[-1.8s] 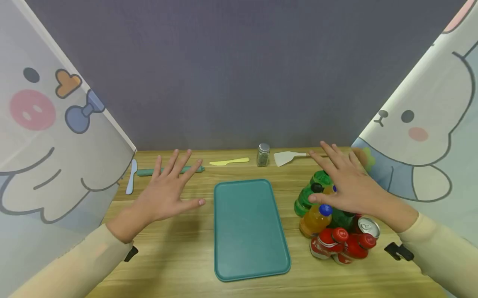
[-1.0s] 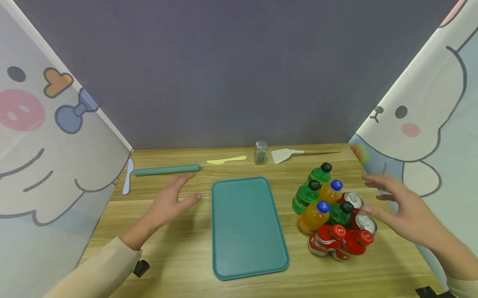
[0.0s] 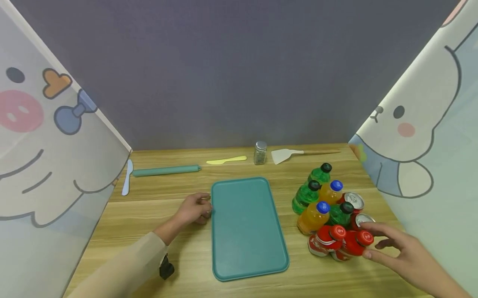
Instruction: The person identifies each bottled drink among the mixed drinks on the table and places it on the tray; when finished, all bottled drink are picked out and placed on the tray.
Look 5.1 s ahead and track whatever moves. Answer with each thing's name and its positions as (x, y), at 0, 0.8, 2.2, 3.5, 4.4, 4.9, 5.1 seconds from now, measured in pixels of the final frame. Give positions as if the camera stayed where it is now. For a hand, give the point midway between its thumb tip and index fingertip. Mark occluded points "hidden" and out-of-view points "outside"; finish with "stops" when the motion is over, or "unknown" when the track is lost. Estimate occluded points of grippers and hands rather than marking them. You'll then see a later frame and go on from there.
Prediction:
teal rectangular tray: (248, 227) (244, 225) (238, 223) stops
red-capped cola bottle: (351, 245) (351, 245) (373, 235) (268, 191) (219, 173) (213, 177) (214, 177)
right hand: (368, 244) (362, 248) (392, 230) (271, 182) (213, 166) (207, 169) (208, 168)

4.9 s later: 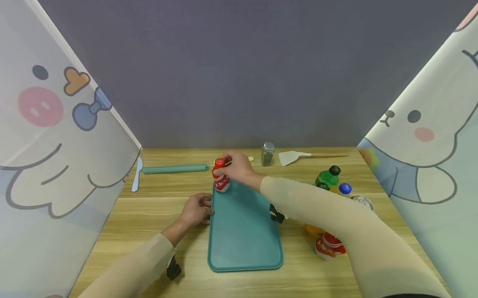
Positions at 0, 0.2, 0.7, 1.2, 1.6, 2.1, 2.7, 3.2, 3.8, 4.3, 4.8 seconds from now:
right hand: (215, 168) (216, 167) (215, 168) (219, 166) (231, 159) (271, 159) (338, 184) (361, 222) (355, 243) (348, 245) (345, 244)

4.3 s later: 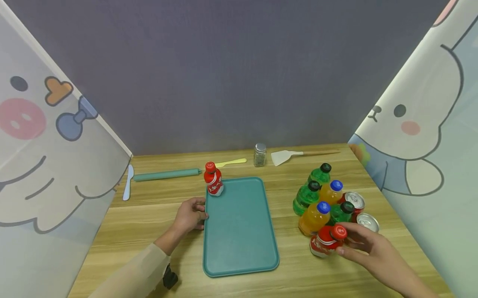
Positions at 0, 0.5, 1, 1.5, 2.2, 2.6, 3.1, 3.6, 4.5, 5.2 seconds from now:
red-capped cola bottle: (326, 241) (327, 241) (327, 243) (329, 244) (307, 219) (278, 198) (251, 184) (237, 179) (231, 178) (231, 178)
right hand: (340, 242) (337, 242) (336, 243) (341, 243) (317, 216) (285, 192) (250, 176) (234, 170) (227, 168) (228, 172)

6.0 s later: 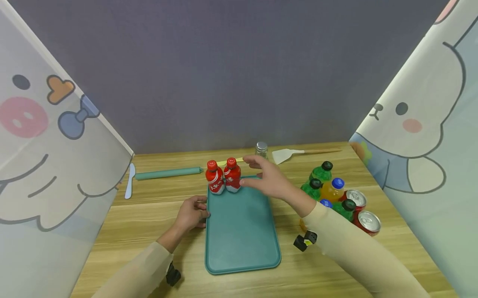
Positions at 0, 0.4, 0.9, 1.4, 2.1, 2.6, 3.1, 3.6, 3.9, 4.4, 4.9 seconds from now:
green soda bottle with black cap: (344, 209) (344, 209) (344, 209) (344, 209) (344, 209) (338, 217) (339, 218) (341, 220) (350, 221) (361, 217) (327, 211)
right hand: (241, 170) (268, 173) (322, 187) (358, 204) (354, 212) (352, 213) (352, 215) (355, 216) (366, 213) (383, 205) (350, 199)

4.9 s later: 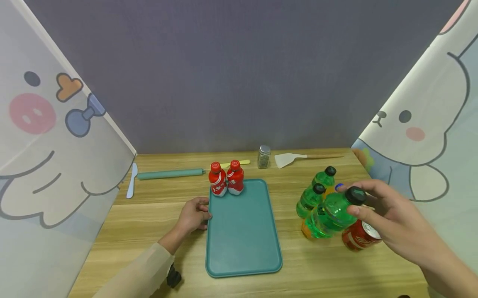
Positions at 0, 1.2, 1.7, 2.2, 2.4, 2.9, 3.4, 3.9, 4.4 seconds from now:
green soda bottle with black cap: (332, 214) (238, 199) (227, 198) (220, 199) (217, 201) stops
right hand: (354, 204) (235, 188) (221, 188) (212, 190) (209, 192) (209, 194) (214, 196) (244, 192) (292, 184)

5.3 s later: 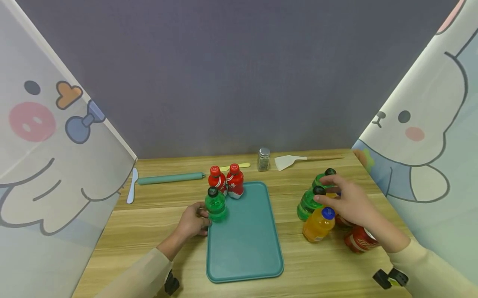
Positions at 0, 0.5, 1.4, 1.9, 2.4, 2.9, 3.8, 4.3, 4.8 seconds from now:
green soda bottle with black cap: (310, 203) (308, 203) (304, 204) (303, 207) (302, 202) (292, 202) (245, 207) (239, 205) (236, 204)
right hand: (320, 191) (315, 190) (310, 195) (307, 197) (308, 189) (296, 189) (240, 195) (233, 194) (229, 195)

